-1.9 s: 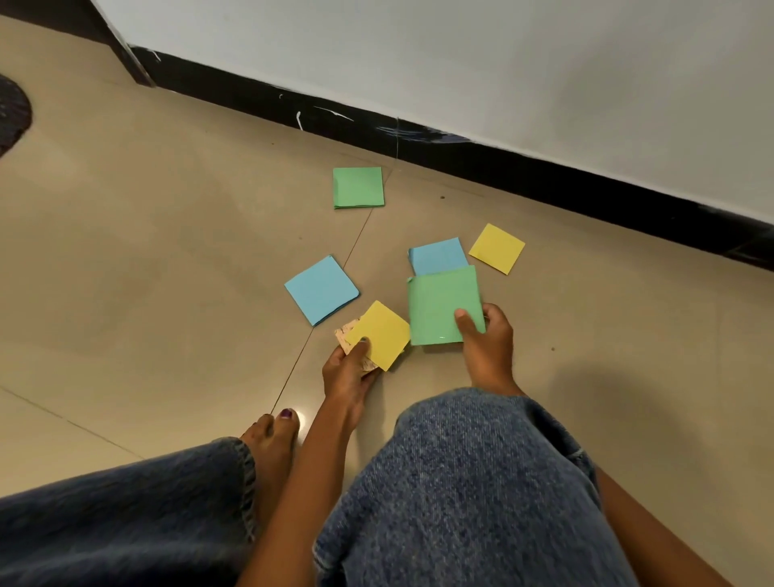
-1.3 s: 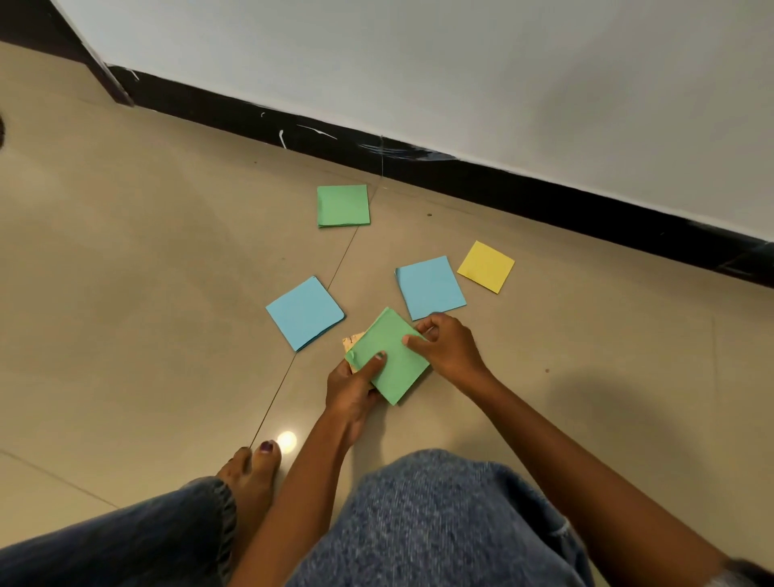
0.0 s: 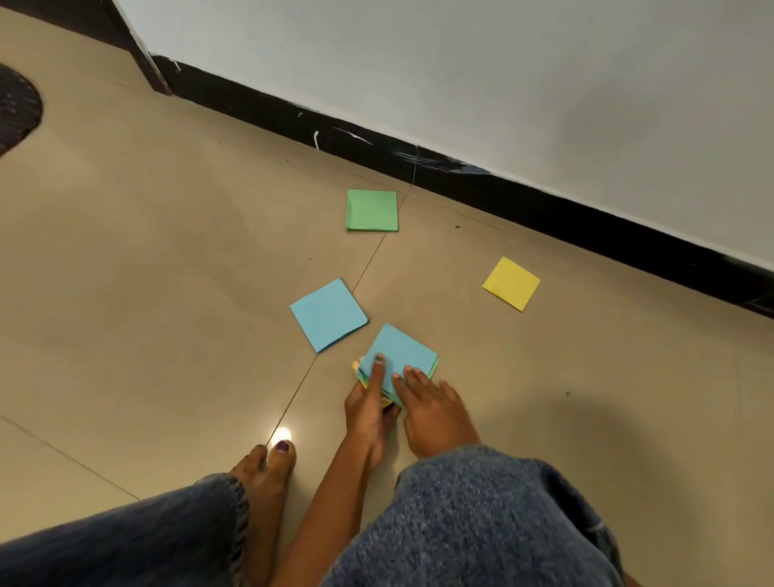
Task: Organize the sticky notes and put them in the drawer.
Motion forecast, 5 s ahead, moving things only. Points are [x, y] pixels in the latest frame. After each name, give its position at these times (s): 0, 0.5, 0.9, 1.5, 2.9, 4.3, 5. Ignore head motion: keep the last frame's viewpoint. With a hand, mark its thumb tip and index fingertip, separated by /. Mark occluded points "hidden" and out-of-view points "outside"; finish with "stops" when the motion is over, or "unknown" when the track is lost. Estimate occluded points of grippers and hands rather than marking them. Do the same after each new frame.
green sticky note pad: [371, 211] [371, 211] [371, 211] [371, 211] [371, 211] [337, 325] [396, 133]
blue sticky note pad: [398, 362] [401, 374] [402, 374] [354, 366] hidden hidden hidden
blue sticky note pad: [329, 315] [329, 315] [329, 315] [329, 315] [332, 345] [348, 358] hidden
yellow sticky note pad: [512, 283] [510, 280] [510, 275] [348, 387] hidden hidden hidden
left hand: [383, 360]/[392, 366] [396, 381]/[389, 373] [397, 379]/[390, 373] [348, 376]/[346, 372] [332, 345]/[328, 341] [338, 354]/[340, 348] [403, 148]/[401, 137]
right hand: [405, 405]/[394, 368] [499, 298]/[512, 272] [522, 295]/[516, 278] [381, 383]/[359, 374] [362, 336]/[346, 324] [379, 318]/[370, 310] [448, 110]/[456, 67]

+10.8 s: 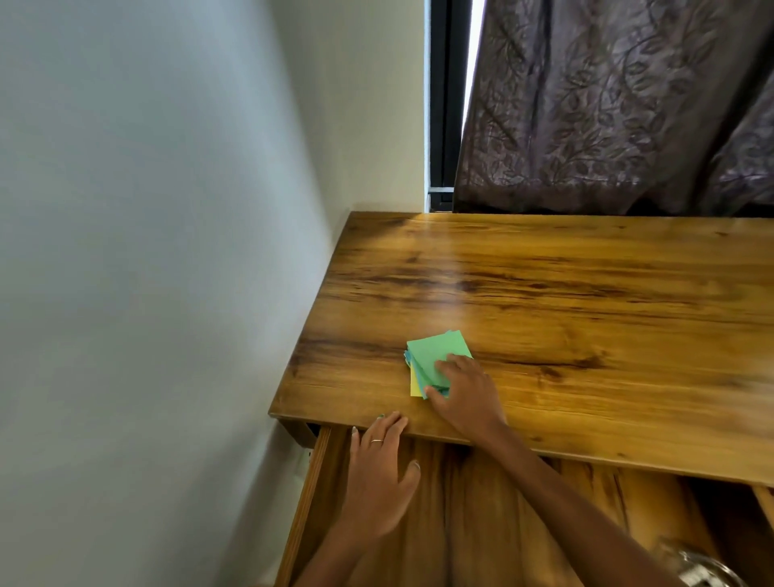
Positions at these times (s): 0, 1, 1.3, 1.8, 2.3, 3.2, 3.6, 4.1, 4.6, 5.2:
green sticky note pad: [439, 359] [368, 401] [369, 401] [369, 403] [363, 407] [372, 406] stops
blue sticky note pad: hidden hidden hidden [430, 361] [430, 361] [430, 361] [430, 361] [434, 360] [446, 346] [445, 354]
blue sticky note pad: hidden [439, 360] [442, 362] [448, 342] [371, 397] stops
yellow sticky note pad: [431, 377] [431, 377] [431, 377] [431, 377] [431, 377] [477, 347] [491, 363] stops
left hand: [417, 453]/[407, 407] [362, 386]/[360, 385] [361, 390]/[356, 387] [362, 391]/[356, 389] [342, 377]/[367, 386] [361, 386]/[360, 388] stops
right hand: [425, 381]/[438, 354] [412, 380]/[424, 356] [421, 388]/[436, 354] [450, 362]/[451, 359] [354, 454]/[355, 439] [498, 386]/[498, 354] [451, 367]/[463, 343] [425, 385]/[438, 354] [459, 361]/[459, 354] [454, 369]/[486, 332]

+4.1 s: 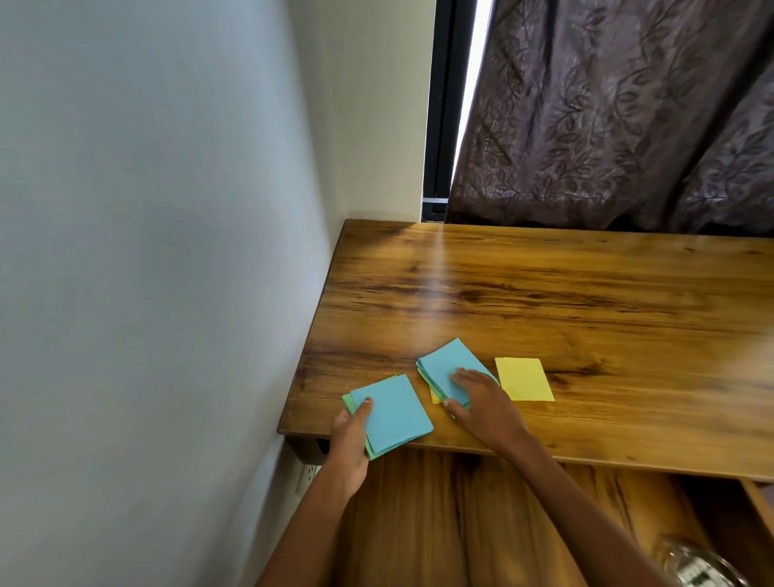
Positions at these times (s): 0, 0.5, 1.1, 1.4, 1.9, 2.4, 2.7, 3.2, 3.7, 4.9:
green sticky note pad: [461, 376] [462, 370] [467, 373] [467, 373] [467, 373] [469, 363] [435, 339] [382, 403] [381, 380] [386, 393]
blue sticky note pad: [457, 372] [471, 357] [464, 365] [457, 358] [382, 416] [385, 414] [385, 414] [374, 416] hidden hidden
left hand: [376, 400]/[374, 401] [376, 402]/[374, 401] [376, 401]/[373, 402] [376, 400]/[374, 402] [372, 398]/[371, 400] [376, 401]/[371, 400] [373, 398]/[370, 398] [376, 401]/[371, 396] [373, 372]/[352, 348] [359, 399]/[355, 380]
right hand: [441, 396]/[450, 364] [476, 372]/[473, 364] [466, 379]/[495, 342] [484, 349]/[495, 324] [405, 414]/[413, 390] [470, 384]/[471, 363] [459, 363]/[456, 347] [379, 416]/[383, 394] [398, 372]/[397, 354] [414, 399]/[412, 372]

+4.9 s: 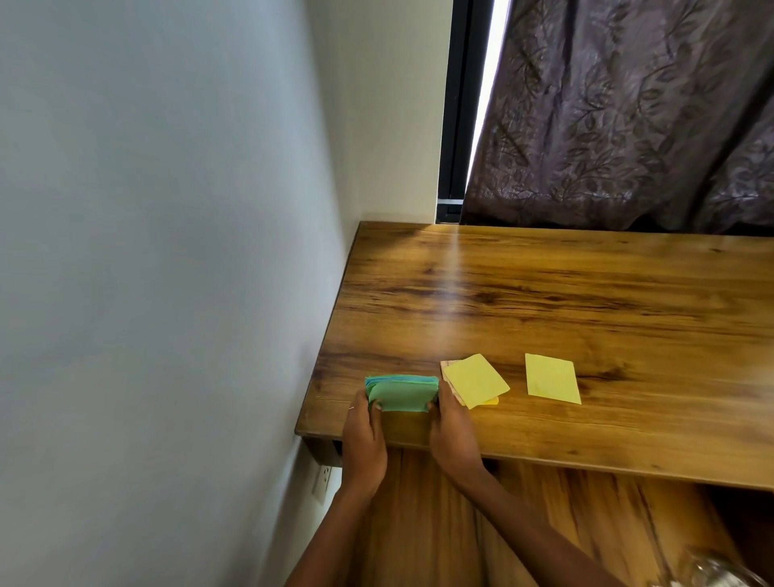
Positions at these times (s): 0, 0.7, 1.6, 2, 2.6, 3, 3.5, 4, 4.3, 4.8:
green sticky note pad: [403, 396] [421, 521] [389, 559] [393, 563] [431, 548] stops
yellow and patterned orange sticky note bunch: [474, 380] [474, 380] [474, 380] [474, 380] [478, 384] [472, 376] [471, 375] [470, 383] [473, 387] [481, 399]
left hand: [375, 401]/[372, 382] [394, 518]/[382, 476] [409, 584]/[384, 525] [397, 577]/[386, 517] [431, 450]/[440, 427] [431, 429]/[433, 407] [447, 391]/[452, 377] [446, 395]/[439, 374] [450, 388]/[448, 382] [459, 397]/[454, 391]
right hand: [431, 402]/[429, 375] [450, 541]/[442, 520] [413, 578]/[407, 544] [415, 564]/[428, 567] [470, 388]/[485, 365] [454, 393]/[485, 350] [442, 387]/[491, 357] [475, 381]/[490, 367] [470, 382]/[474, 377] [516, 374]/[525, 366]

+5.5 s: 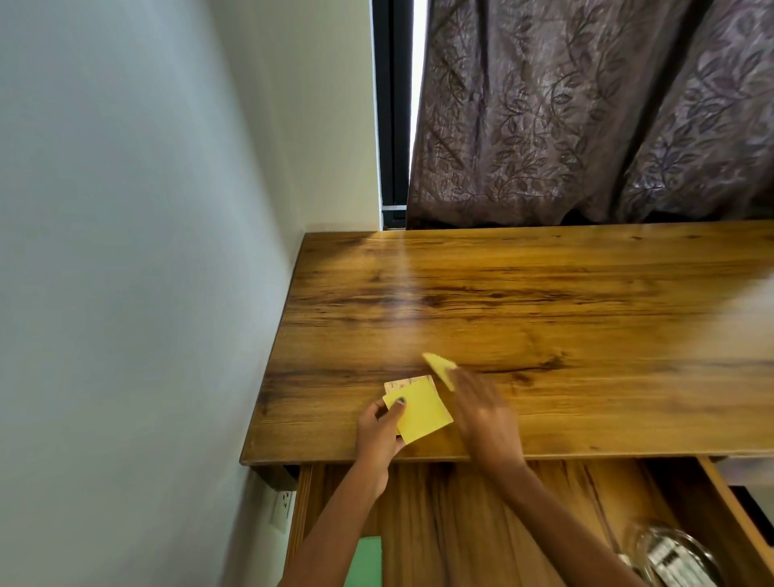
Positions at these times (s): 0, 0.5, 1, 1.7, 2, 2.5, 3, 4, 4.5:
yellow sticky note pad: [443, 369] [408, 414] [409, 400] [414, 400] [416, 412] [418, 421] [400, 496] outside outside
yellow and patterned orange sticky note bunch: [417, 409] [410, 399] [410, 391] [414, 394] [416, 403] [418, 412] [400, 488] hidden hidden
left hand: [402, 404]/[399, 398] [398, 407]/[401, 399] [412, 396]/[403, 382] [411, 397]/[411, 387] [404, 417]/[400, 396] [397, 426]/[395, 413] [385, 505]/[386, 486] outside/[325, 558] outside/[342, 560]
right hand: [457, 412]/[453, 378] [430, 410]/[425, 387] [427, 395]/[425, 379] [421, 387]/[420, 392] [421, 408]/[420, 398] [437, 422]/[434, 418] [419, 494]/[417, 468] outside/[367, 548] outside/[368, 541]

